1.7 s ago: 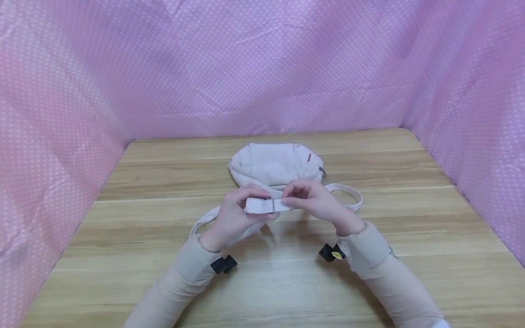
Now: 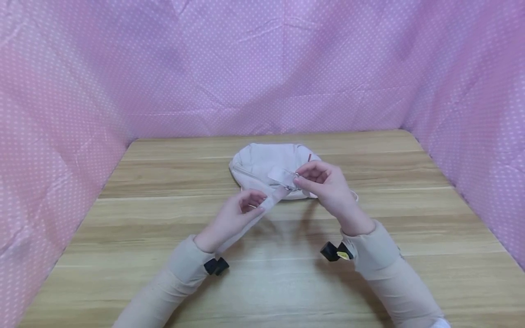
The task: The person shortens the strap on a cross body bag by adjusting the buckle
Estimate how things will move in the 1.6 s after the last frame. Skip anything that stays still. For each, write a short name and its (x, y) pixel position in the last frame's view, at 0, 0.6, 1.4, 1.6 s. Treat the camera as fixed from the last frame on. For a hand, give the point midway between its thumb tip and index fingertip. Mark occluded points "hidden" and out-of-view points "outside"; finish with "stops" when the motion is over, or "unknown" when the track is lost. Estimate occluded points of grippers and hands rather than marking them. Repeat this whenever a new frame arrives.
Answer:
left hand: (264, 206) (235, 207) (214, 200) (234, 194)

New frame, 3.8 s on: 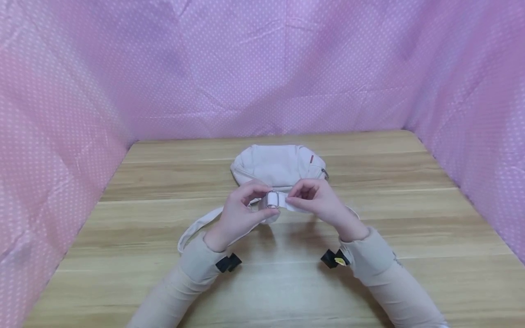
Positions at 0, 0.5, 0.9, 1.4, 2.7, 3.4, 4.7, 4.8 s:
right hand: (287, 201) (283, 204) (279, 203) (281, 203) (283, 200) (295, 211) (288, 189) (290, 186)

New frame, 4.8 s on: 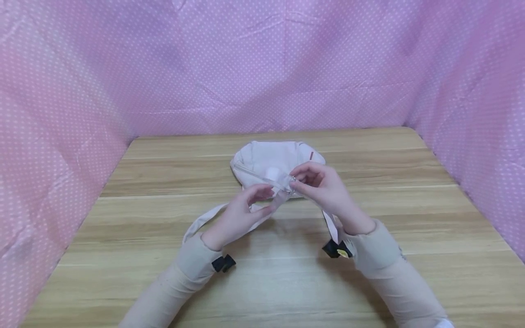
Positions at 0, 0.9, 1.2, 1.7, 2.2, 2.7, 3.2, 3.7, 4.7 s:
left hand: (273, 199) (279, 201) (277, 204) (245, 209) (211, 209) (199, 209) (210, 211) (260, 190) (279, 200)
right hand: (289, 181) (296, 176) (303, 174) (303, 184) (310, 179) (316, 188) (313, 167) (281, 181) (281, 194)

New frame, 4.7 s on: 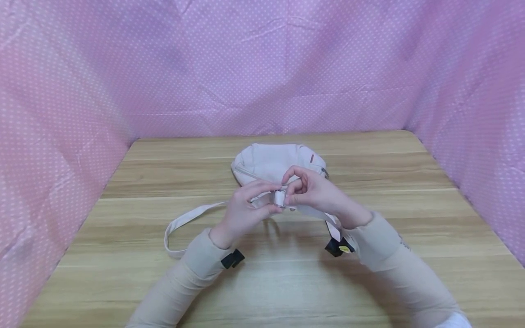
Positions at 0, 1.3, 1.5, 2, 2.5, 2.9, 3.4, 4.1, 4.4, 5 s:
left hand: (280, 201) (271, 200) (269, 200) (273, 204) (268, 201) (273, 202) (273, 202) (279, 205) (279, 207) (276, 204)
right hand: (282, 195) (291, 202) (286, 199) (277, 203) (292, 206) (283, 201) (285, 198) (289, 203) (281, 197) (292, 198)

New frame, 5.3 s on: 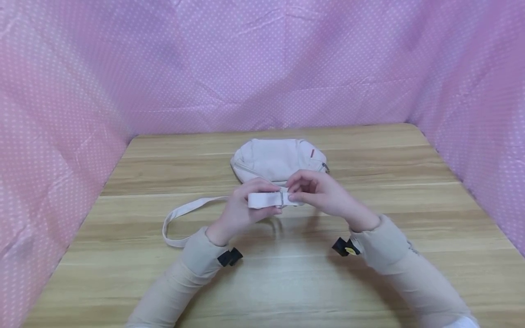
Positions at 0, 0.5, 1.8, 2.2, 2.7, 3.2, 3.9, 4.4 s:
left hand: (278, 203) (280, 199) (271, 203) (258, 205) (229, 206) (204, 208) (244, 187) (281, 182)
right hand: (287, 195) (282, 195) (299, 173) (301, 177) (311, 177) (324, 177) (299, 173) (289, 178)

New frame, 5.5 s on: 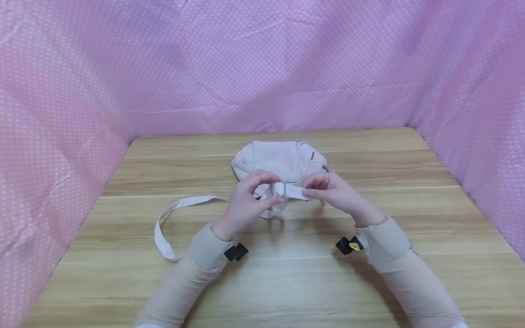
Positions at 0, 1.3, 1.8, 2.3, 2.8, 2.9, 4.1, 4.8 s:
left hand: (280, 191) (287, 195) (290, 196) (292, 199) (292, 201) (293, 201) (277, 197) (233, 201)
right hand: (301, 194) (299, 196) (293, 192) (298, 197) (301, 199) (300, 198) (303, 185) (312, 181)

